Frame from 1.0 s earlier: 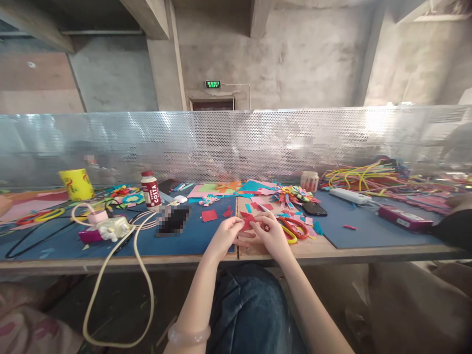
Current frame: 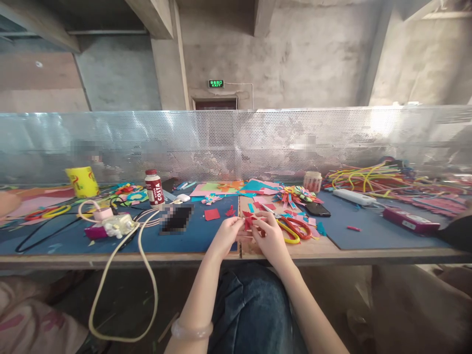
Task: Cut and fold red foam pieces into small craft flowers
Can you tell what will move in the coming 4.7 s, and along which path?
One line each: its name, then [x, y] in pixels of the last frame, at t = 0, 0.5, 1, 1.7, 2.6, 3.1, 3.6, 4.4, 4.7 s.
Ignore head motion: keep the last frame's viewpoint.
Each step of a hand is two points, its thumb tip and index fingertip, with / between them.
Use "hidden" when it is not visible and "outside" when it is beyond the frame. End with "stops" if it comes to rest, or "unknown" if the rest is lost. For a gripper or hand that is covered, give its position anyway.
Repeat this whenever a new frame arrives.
left hand: [247, 219]/[251, 223] [248, 220]/[251, 224] [249, 220]/[248, 225] [248, 223]/[248, 226] [249, 219]/[252, 223] [251, 220]/[253, 225] [255, 227]/[254, 227] [256, 228]/[256, 229] [259, 231]/[259, 231]

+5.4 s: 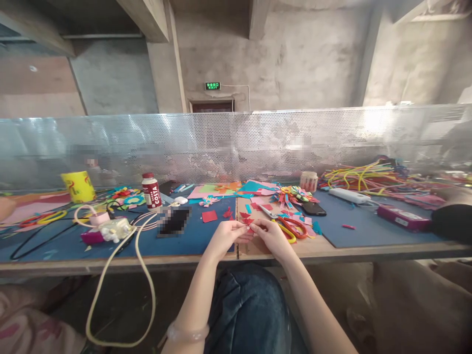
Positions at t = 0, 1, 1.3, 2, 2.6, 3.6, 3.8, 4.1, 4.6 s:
left hand: [252, 227]/[253, 231] [251, 227]/[251, 231] [251, 227]/[250, 230] [251, 229]/[250, 230] [246, 223]/[245, 222] stops

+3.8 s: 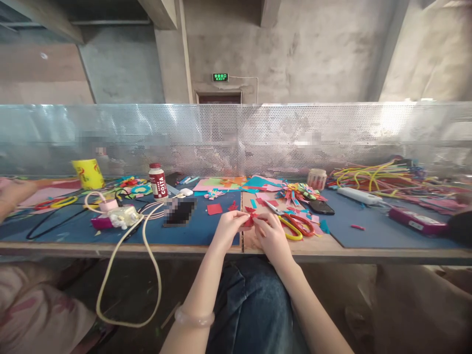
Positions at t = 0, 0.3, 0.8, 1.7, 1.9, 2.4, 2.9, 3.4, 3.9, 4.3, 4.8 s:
right hand: [260, 225]/[249, 220] [258, 226]/[248, 221] [257, 226]/[247, 221] [259, 219]/[255, 215] [257, 218]/[255, 222] [254, 222]/[256, 229] stops

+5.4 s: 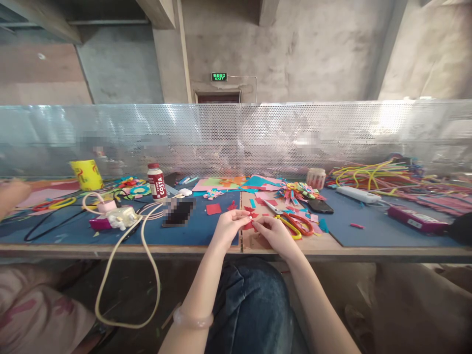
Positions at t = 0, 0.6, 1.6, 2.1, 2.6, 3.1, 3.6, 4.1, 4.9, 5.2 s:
left hand: [251, 219]/[249, 214] [253, 219]/[252, 215] [250, 218]/[250, 218] [251, 219]/[249, 218] [253, 220]/[251, 219] [255, 222]/[255, 222] [259, 224]/[258, 226] [257, 224]/[256, 226] [259, 227]/[259, 228] [259, 227]/[260, 229]
right hand: [254, 222]/[254, 229] [256, 218]/[256, 225] [254, 222]/[250, 220] [256, 221]/[251, 221] [257, 219]/[254, 222] [259, 218]/[260, 221] [258, 220]/[260, 222] [256, 221]/[260, 218] [257, 220]/[260, 217] [258, 219]/[261, 214]

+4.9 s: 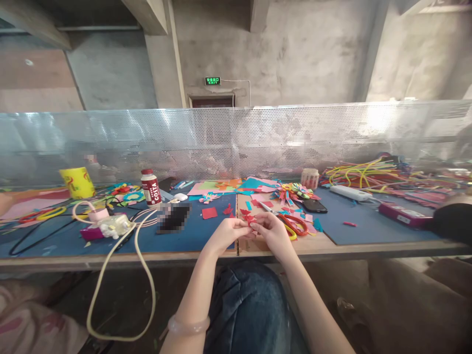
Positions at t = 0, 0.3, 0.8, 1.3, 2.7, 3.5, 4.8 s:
left hand: [254, 229]/[255, 231] [254, 230]/[256, 232] [256, 230]/[255, 233] [256, 231]/[254, 234] [253, 227]/[253, 227] [248, 223]/[249, 224] [245, 219]/[247, 223]
right hand: [252, 223]/[255, 219] [253, 222]/[256, 217] [253, 222]/[257, 215] [253, 223]/[256, 208] [255, 224]/[251, 226] [255, 230]/[246, 223] [251, 229]/[245, 226]

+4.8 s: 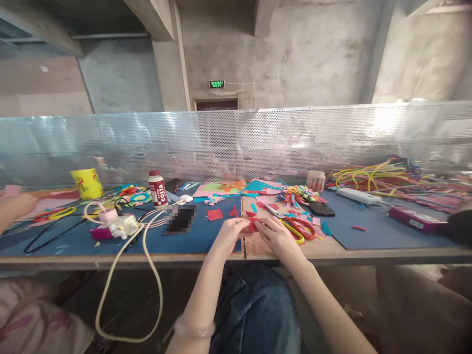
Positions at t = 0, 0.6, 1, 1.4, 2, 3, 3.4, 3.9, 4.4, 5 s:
left hand: [252, 222]/[254, 225] [255, 224]/[256, 226] [256, 227]/[256, 227] stops
right hand: [259, 231]/[252, 229] [261, 224]/[255, 224] [256, 222]/[255, 225] [258, 224]/[256, 229] [259, 224]/[256, 226] [261, 226]/[258, 227] [260, 226]/[258, 227] [260, 226]/[258, 228] [260, 225]/[258, 227] [260, 221]/[257, 227]

